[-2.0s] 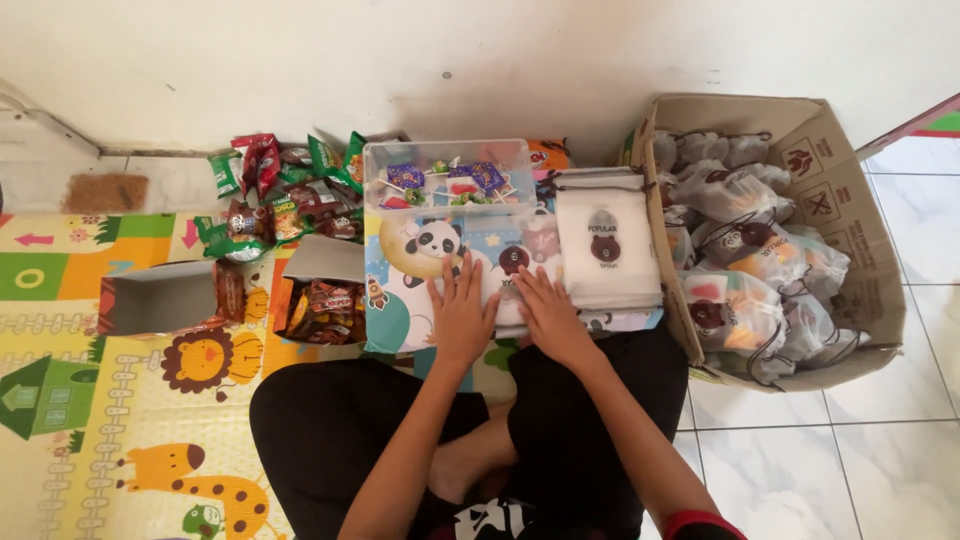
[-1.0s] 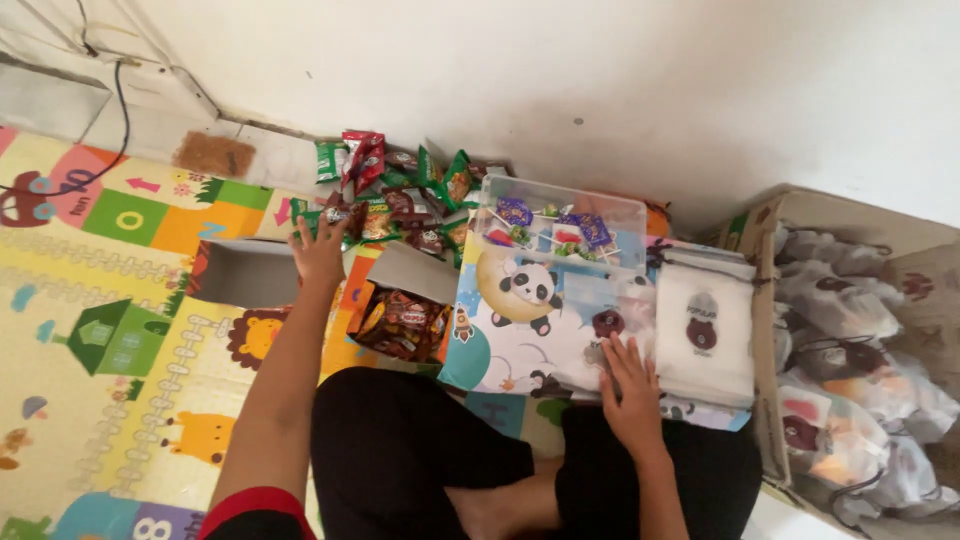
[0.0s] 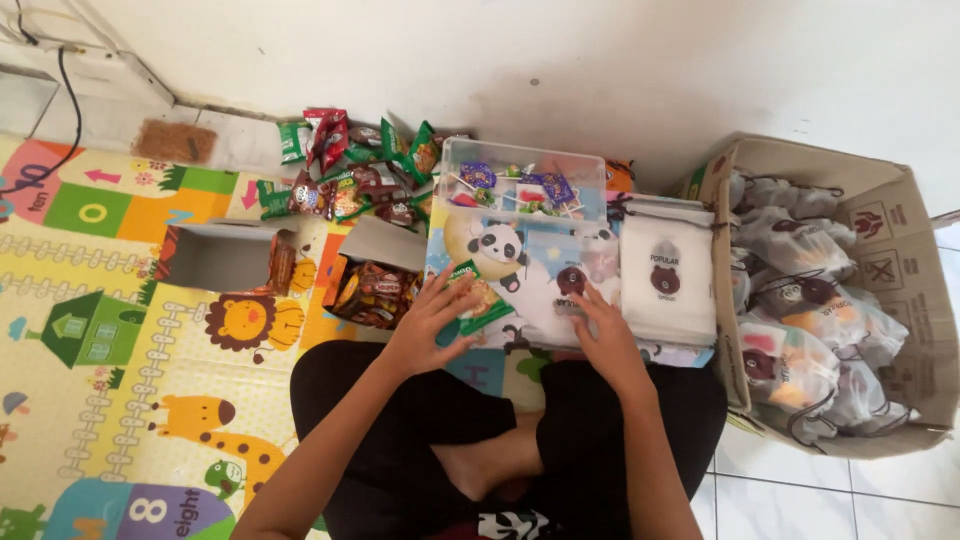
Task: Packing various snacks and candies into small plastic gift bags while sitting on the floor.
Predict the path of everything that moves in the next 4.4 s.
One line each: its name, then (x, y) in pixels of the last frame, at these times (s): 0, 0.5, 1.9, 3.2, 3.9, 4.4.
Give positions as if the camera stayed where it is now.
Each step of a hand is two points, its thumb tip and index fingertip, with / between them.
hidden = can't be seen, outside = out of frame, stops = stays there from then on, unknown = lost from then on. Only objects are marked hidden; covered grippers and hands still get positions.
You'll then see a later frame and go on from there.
brown Hello Panda snack packet: hidden hidden hidden hidden (381, 223) (489, 367)
left hand: (479, 340)/(486, 300) (479, 292)/(491, 276) (451, 258)/(443, 268) (375, 202)/(360, 224) (361, 232)/(356, 230) (470, 350)/(474, 335)
right hand: (572, 323)/(566, 298) (457, 366)/(465, 317) (477, 339)/(485, 310) (487, 330)/(491, 308) (503, 333)/(498, 321) (476, 385)/(482, 367)

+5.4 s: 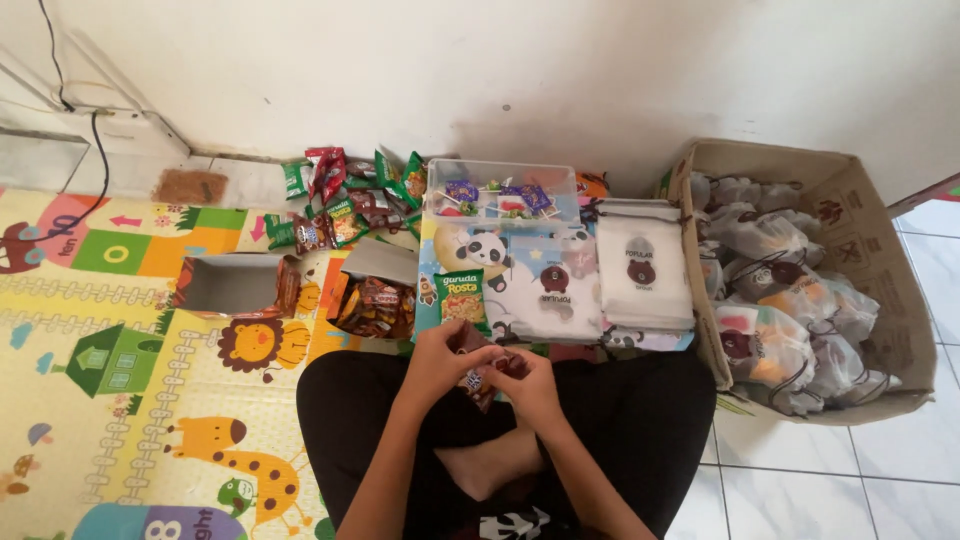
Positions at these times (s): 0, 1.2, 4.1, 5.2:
brown Hello Panda snack packet: (480, 369) (468, 238) (452, 229) (452, 229)
left hand: (500, 356)/(469, 353) (479, 312)/(479, 295) (365, 293)/(350, 268) (470, 277)/(465, 253)
right hand: (474, 373)/(484, 365) (476, 240)/(488, 224) (411, 449)/(424, 461) (502, 263)/(501, 259)

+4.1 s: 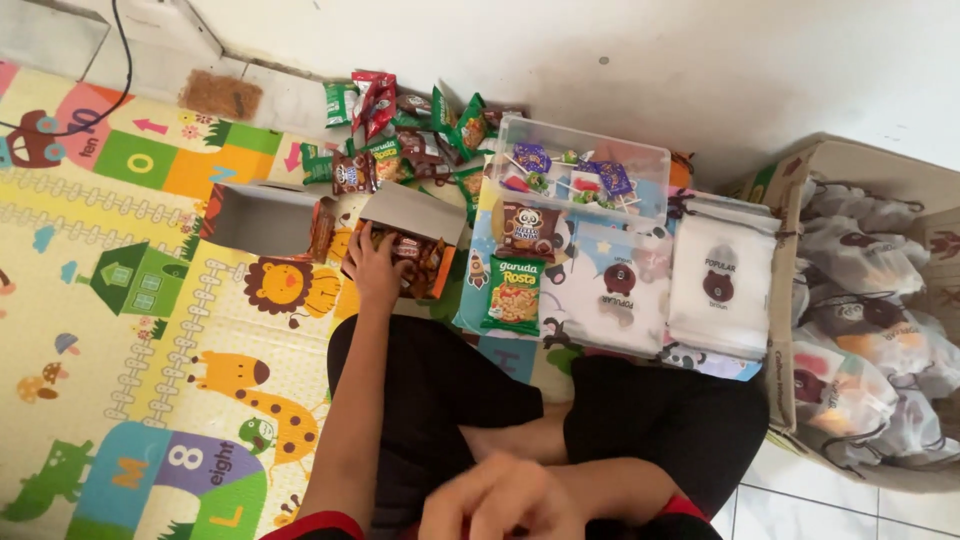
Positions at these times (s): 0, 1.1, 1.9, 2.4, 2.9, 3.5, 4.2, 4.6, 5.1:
green Garuda Rosta snack packet: (514, 294) (514, 294) (514, 294) (514, 294) (514, 294) (514, 294) (513, 294) (580, 352) (656, 410)
small brown-red candy packet: hidden (556, 274) (567, 244) stops
red candy in clear-white wrapper: (585, 183) (585, 183) (585, 183) (584, 173) (576, 265) (563, 292) stops
left hand: (406, 264)/(393, 234) (538, 290)/(539, 266) (531, 309)/(523, 278) (528, 306)/(522, 273) (529, 305)/(522, 273) (529, 308)/(521, 274) (518, 311)/(510, 277) (570, 370)/(580, 334) (639, 371)/(649, 353)
right hand: outside (570, 272)/(568, 264) (611, 202)/(609, 190) (587, 172)/(585, 169) (585, 272)/(594, 265) (615, 311)/(619, 291) (580, 295)/(586, 269) (615, 389)/(633, 353) (672, 421)/(684, 406)

